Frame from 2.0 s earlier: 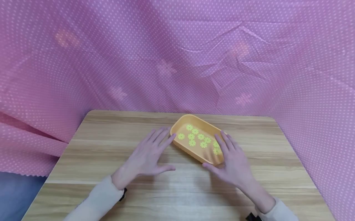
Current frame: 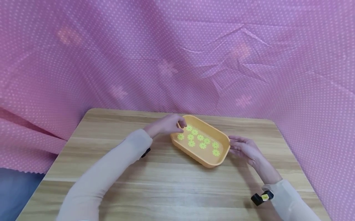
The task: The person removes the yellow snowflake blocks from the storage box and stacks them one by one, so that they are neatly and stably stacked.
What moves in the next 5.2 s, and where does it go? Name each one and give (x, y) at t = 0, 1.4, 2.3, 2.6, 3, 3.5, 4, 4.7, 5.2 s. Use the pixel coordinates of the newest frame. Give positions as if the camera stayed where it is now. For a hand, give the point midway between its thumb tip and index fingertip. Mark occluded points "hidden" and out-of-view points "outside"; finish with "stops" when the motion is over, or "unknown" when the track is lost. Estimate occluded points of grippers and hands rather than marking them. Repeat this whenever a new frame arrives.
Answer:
yellow snowflake block: (181, 137) hidden hidden hidden hidden (189, 140) (189, 139) (188, 131) (179, 128)
left hand: (182, 129) (180, 138) (182, 138) (183, 139) (184, 140) (186, 141) (188, 138) (185, 130) (176, 126)

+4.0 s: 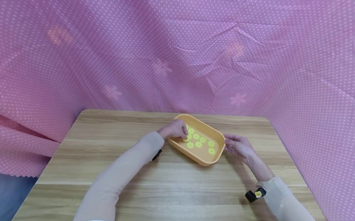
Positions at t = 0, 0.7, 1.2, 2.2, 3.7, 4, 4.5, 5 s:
yellow snowflake block: (185, 139) (183, 130) (175, 127) (153, 141) (151, 151) stops
left hand: (184, 137) (180, 129) (171, 126) (150, 139) (148, 150) (148, 150) (148, 147) (152, 138)

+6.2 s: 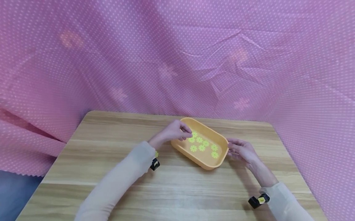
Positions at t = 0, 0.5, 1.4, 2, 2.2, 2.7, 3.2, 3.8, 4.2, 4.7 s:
left hand: (189, 135) (194, 138) (192, 146) (191, 147) (191, 147) (192, 148) (192, 148) (192, 149) (191, 148) (191, 145)

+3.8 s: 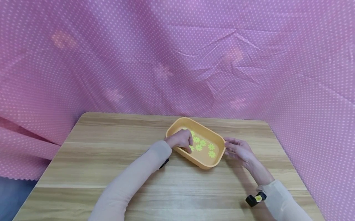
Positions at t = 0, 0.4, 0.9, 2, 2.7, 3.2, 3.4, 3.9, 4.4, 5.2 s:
yellow snowflake block: (192, 149) (192, 148) (192, 147) (188, 137) (174, 136) (163, 138) (159, 140) (153, 149) (152, 154) (151, 152)
left hand: (189, 149) (189, 148) (188, 146) (184, 135) (170, 134) (159, 137) (154, 139) (150, 147) (149, 152) (148, 151)

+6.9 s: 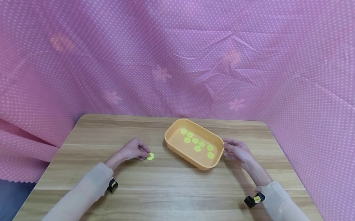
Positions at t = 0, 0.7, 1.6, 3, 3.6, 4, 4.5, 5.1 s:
yellow snowflake block: (184, 131) (184, 131) (184, 131) (184, 131) (186, 135) (186, 136) stops
left hand: (148, 155) (152, 137) (176, 129) (185, 130) (185, 131) (182, 131) (183, 132) (184, 137)

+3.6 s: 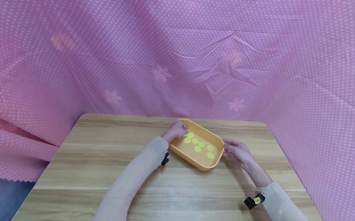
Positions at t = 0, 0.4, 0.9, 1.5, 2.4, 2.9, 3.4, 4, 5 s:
yellow snowflake block: (185, 134) (186, 135) (186, 136) (187, 138) (186, 138) (187, 138) (187, 138) (185, 138) (175, 134)
left hand: (185, 131) (182, 130) (183, 131) (184, 137) (183, 139) (184, 137) (185, 136) (182, 136) (171, 132)

